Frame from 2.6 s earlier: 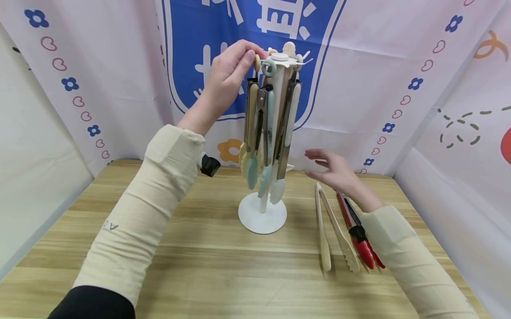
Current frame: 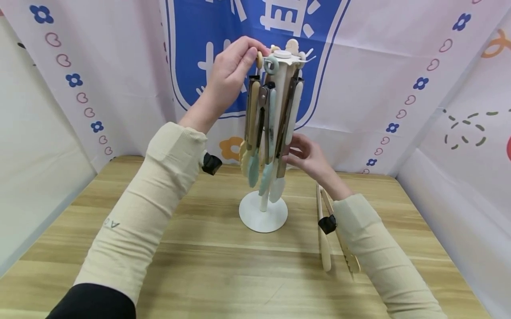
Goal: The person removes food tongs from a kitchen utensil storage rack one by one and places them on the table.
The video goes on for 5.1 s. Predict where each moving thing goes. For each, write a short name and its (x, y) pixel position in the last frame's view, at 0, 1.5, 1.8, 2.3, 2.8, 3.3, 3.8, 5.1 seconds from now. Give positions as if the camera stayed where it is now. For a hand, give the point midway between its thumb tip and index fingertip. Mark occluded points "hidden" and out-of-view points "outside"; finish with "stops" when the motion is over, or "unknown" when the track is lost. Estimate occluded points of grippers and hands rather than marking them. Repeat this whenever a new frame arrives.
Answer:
steel tongs with white silicone tips: (288, 136) (290, 136) (294, 134) (296, 131) (300, 129) (301, 129) (303, 129) (312, 131)
right hand: (276, 148) (279, 149) (283, 147) (285, 145) (288, 144) (291, 143) (293, 142) (301, 143)

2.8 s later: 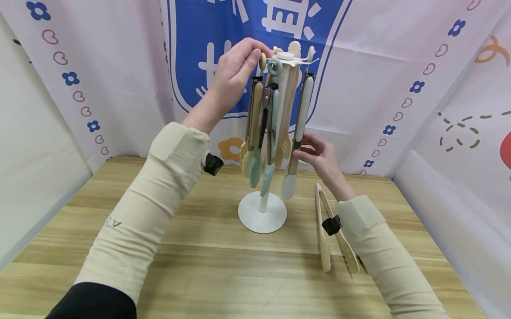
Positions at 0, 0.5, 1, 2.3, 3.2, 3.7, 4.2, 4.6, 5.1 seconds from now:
steel tongs with white silicone tips: (300, 130) (302, 130) (303, 131) (312, 132) (326, 139) (337, 143) (348, 152) (355, 155) (364, 164)
right hand: (289, 145) (291, 144) (293, 143) (301, 144) (316, 146) (328, 148) (338, 153) (345, 156) (355, 162)

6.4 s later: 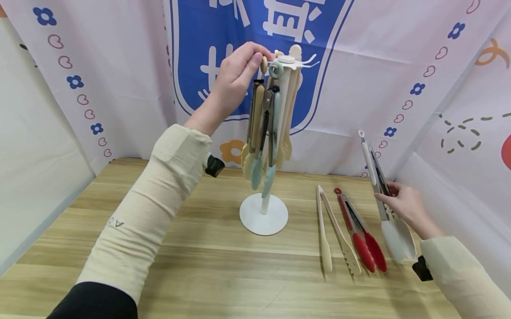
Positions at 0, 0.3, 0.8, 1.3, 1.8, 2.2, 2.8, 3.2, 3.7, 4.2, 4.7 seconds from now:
steel tongs with white silicone tips: (382, 195) (383, 204) (387, 216) (388, 227) (388, 233) (388, 237) (388, 239) stops
right hand: (371, 190) (372, 199) (374, 209) (373, 223) (375, 230) (377, 235) (379, 237) (380, 238) (376, 228) (355, 190) (339, 164)

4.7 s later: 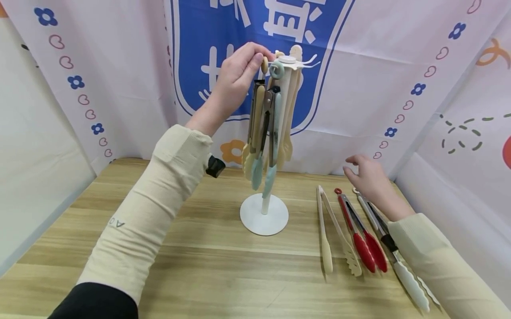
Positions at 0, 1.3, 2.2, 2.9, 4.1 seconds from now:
right hand: (340, 164) (333, 90) (308, 51) (295, 61) (294, 62)

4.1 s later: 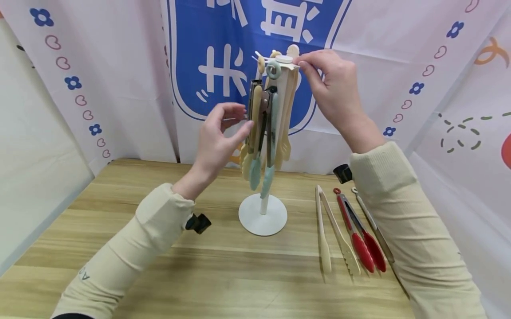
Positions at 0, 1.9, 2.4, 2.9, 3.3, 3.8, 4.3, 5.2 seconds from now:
steel tongs with mint green silicone tips: (268, 136) (269, 136) (268, 135) (261, 135) (247, 146) (230, 154) (217, 166) (203, 189)
left hand: (242, 116) (262, 145) (261, 145) (254, 148) (242, 156) (225, 163) (211, 170) (197, 184)

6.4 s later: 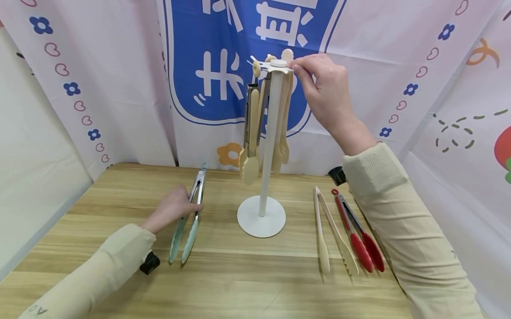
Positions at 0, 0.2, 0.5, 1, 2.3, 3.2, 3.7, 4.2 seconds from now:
left hand: (189, 205) (190, 208) (192, 212) (194, 213) (208, 183) (235, 152) (242, 142) (244, 138)

